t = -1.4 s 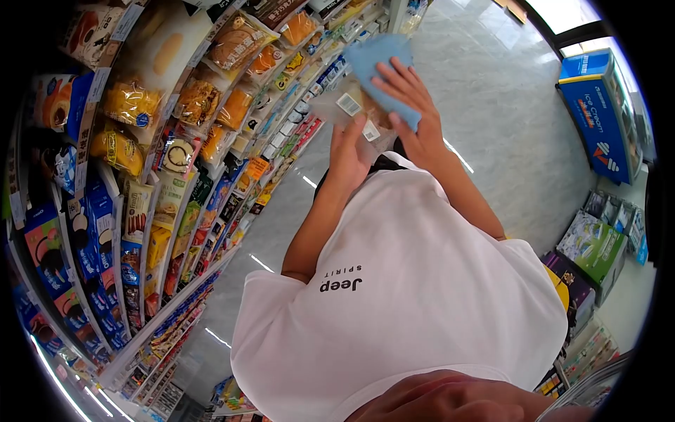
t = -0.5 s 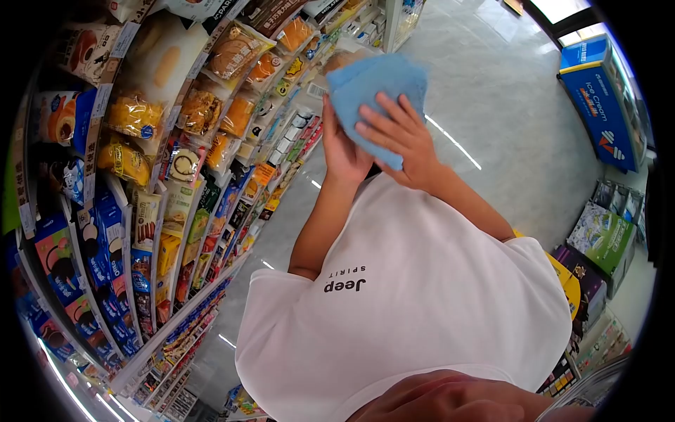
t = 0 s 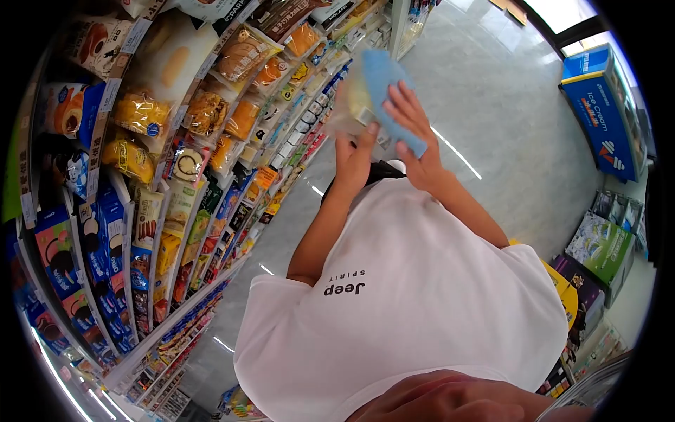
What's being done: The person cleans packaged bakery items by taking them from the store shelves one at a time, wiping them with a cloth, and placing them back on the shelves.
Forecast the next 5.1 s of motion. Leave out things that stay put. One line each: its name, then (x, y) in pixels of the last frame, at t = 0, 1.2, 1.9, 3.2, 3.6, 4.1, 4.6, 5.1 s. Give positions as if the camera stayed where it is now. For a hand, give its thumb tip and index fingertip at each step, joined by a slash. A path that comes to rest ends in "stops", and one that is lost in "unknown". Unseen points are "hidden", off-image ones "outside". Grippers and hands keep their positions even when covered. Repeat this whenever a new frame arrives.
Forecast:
blue cleaning cloth: (390, 97) (429, 110) (421, 100) (361, 110) (355, 121) (355, 100) (345, 123) (374, 116)
clear bun packet with blue lettering: (355, 109) (395, 112) (349, 119) (332, 99) (340, 85) (346, 121) (317, 112) (296, 104)
left hand: (373, 123)/(346, 93) (391, 136)/(369, 90) (338, 125)/(338, 109) (326, 117)/(341, 100) (317, 120)/(339, 106) (314, 122)/(328, 108) (305, 127)/(317, 110) (279, 125)/(264, 111)
right hand: (395, 139)/(386, 103) (432, 99)/(402, 97) (456, 89)/(432, 82) (368, 162)/(346, 132) (364, 171)/(338, 146) (364, 141)/(345, 110) (357, 159)/(331, 136) (389, 118)/(378, 94)

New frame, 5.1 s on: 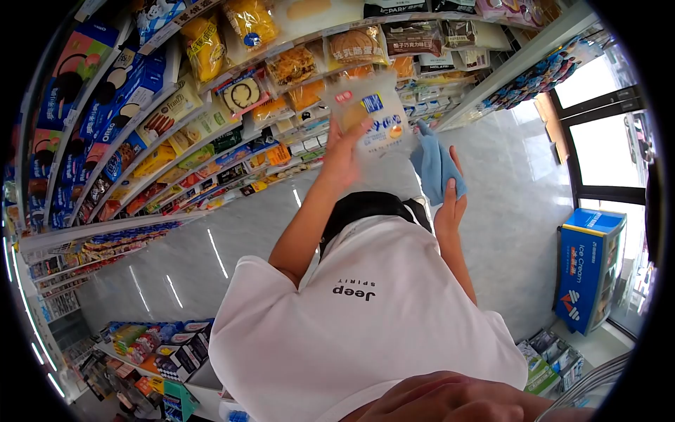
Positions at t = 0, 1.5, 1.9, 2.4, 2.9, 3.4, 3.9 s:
blue cleaning cloth: (436, 167) (431, 184) (435, 179) (454, 167) (471, 157) (475, 156) (477, 156)
clear bun packet with blue lettering: (371, 114) (318, 3) (304, 10) stops
white pastry packet with B logo and black band: (395, 5) (395, 5) (395, 5) (395, 5) (395, 5) outside outside
left hand: (366, 122)/(356, 102) (339, 1)/outside (381, 2)/outside (397, 1)/outside outside outside outside
right hand: (448, 176)/(448, 153) (450, 183)/(442, 167) (453, 180)/(444, 166) (471, 166)/(460, 154) (489, 153)/(476, 148) (493, 153)/(481, 146) (496, 151)/(481, 151)

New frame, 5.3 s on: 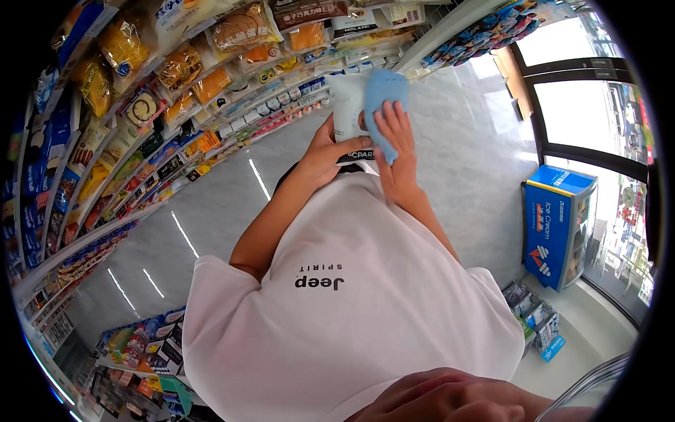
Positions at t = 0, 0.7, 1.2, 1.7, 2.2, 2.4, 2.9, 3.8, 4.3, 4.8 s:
blue cleaning cloth: (386, 108) (387, 110) (386, 111) (382, 121) (386, 105) (409, 118) (392, 111) (334, 165) (349, 135) (381, 136)
white pastry packet with B logo and black band: (352, 114) (356, 133) (352, 140) (351, 84) (351, 90) (353, 97) (370, 107) (328, 133) (302, 117) (307, 121)
left hand: (366, 144)/(359, 111) (381, 150)/(366, 101) (354, 111)/(364, 104) (355, 97)/(363, 92) (345, 90)/(348, 86) (352, 106)/(344, 92) (338, 114)/(342, 94) (283, 141)/(299, 123) (266, 134)/(281, 121) (279, 145)/(277, 118)
right hand: (376, 147)/(377, 113) (373, 149)/(367, 117) (371, 149)/(363, 117) (365, 164)/(355, 132) (386, 135)/(384, 106) (423, 119)/(412, 111) (394, 119)/(390, 112) (344, 143)/(322, 132) (391, 145)/(371, 122) (412, 154)/(399, 128)

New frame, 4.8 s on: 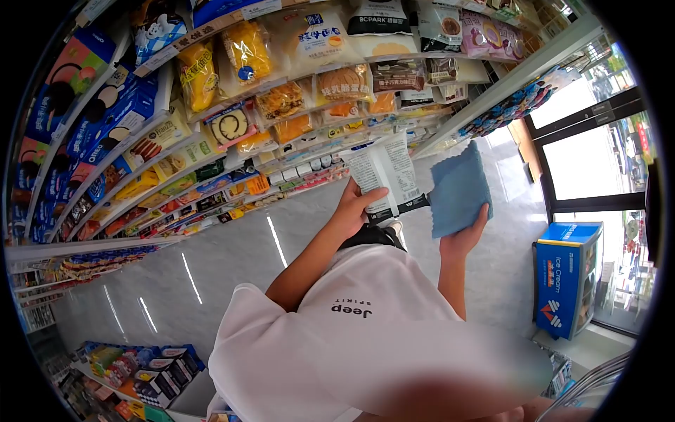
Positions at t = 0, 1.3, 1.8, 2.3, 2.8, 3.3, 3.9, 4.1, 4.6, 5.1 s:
blue cleaning cloth: (460, 192) (417, 175) (402, 178) (416, 171) (413, 220) (418, 230) (458, 195) (458, 186) (470, 179) (475, 176)
white pastry packet with B logo and black band: (385, 177) (392, 195) (385, 142) (385, 155) (433, 174) (420, 187) (405, 149) (402, 77) (375, 15) (390, 21)
left hand: (384, 191)/(376, 168) (409, 211)/(397, 169) (377, 156)/(397, 159) (390, 159)/(383, 143) (417, 192)/(416, 161) (410, 193)/(407, 179) (411, 166)/(391, 141) (428, 98)/(380, 64) (413, 19)/outside (428, 42)/(426, 12)
right hand: (484, 204)/(471, 186) (403, 200)/(402, 171) (392, 217)/(386, 192) (404, 205)/(408, 179) (454, 190)/(432, 176) (449, 200)/(434, 191) (487, 195)/(473, 187) (486, 185)/(473, 177) (494, 176)/(480, 170) (497, 171)/(483, 166)

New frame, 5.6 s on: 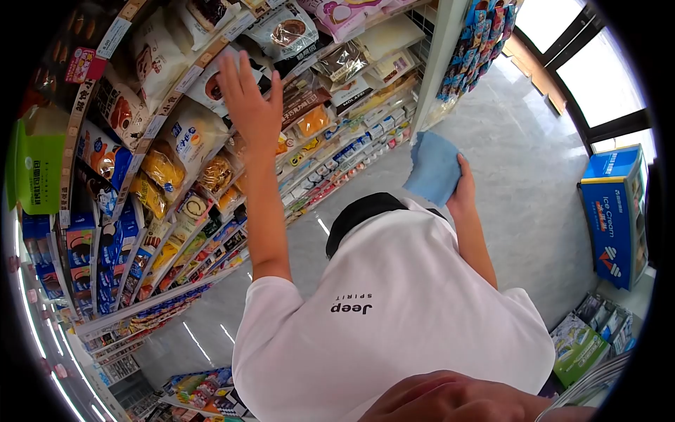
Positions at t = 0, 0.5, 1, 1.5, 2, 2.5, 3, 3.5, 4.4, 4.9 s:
blue cleaning cloth: (433, 168) (443, 166) (450, 163) (448, 168) (445, 173) (462, 149) (450, 132) (448, 139) (438, 145) (443, 146)
BCPARK chocolate pastry packet: (286, 35) (286, 35) (286, 28) (293, 46) (419, 136) (402, 146) (424, 162) (415, 153) (414, 131) (414, 118)
left hand: (279, 74)/(247, 52) (308, 50)/(262, 25) (297, 40)/(258, 23) (319, 69)/(272, 46) (422, 153)/(387, 117) (411, 168)/(400, 145) (445, 195)/(437, 158) (434, 187)/(423, 153) (435, 193)/(424, 158) (441, 188)/(424, 147)
right hand: (458, 155)/(443, 151) (468, 154)/(451, 150) (475, 153)/(458, 148) unknown

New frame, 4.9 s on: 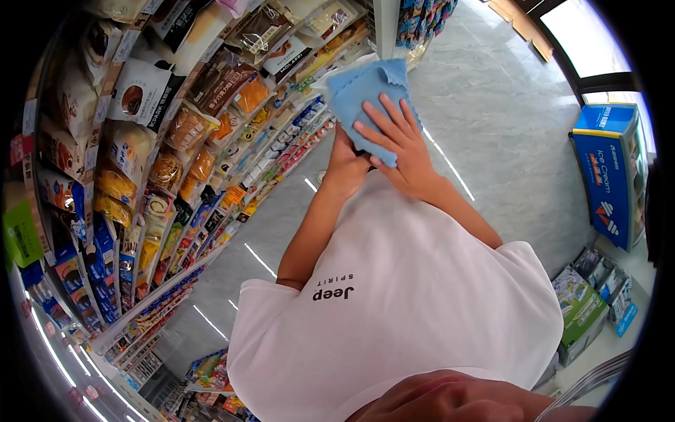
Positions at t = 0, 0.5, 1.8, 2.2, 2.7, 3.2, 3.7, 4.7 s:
blue cleaning cloth: (372, 105) (401, 163) (386, 104) (395, 94) (369, 117) (375, 108) (399, 93) (432, 94)
BCPARK chocolate pastry packet: (343, 76) (395, 113) (358, 137) (367, 135) (361, 162) (351, 127) (375, 105) (295, 99)
left hand: (381, 153)/(358, 107) (364, 136)/(357, 109) (362, 141)/(366, 123) (381, 159)/(368, 115) (358, 138)/(358, 115) (337, 121)/(359, 107) (346, 126)/(352, 94) (296, 117)/(289, 104)
right hand: (372, 155)/(357, 123) (430, 115)/(402, 102) (390, 152)/(374, 114) (382, 138)/(373, 102) (369, 158)/(351, 129) (374, 154)/(362, 120) (412, 115)/(394, 88) (477, 93)/(451, 79)

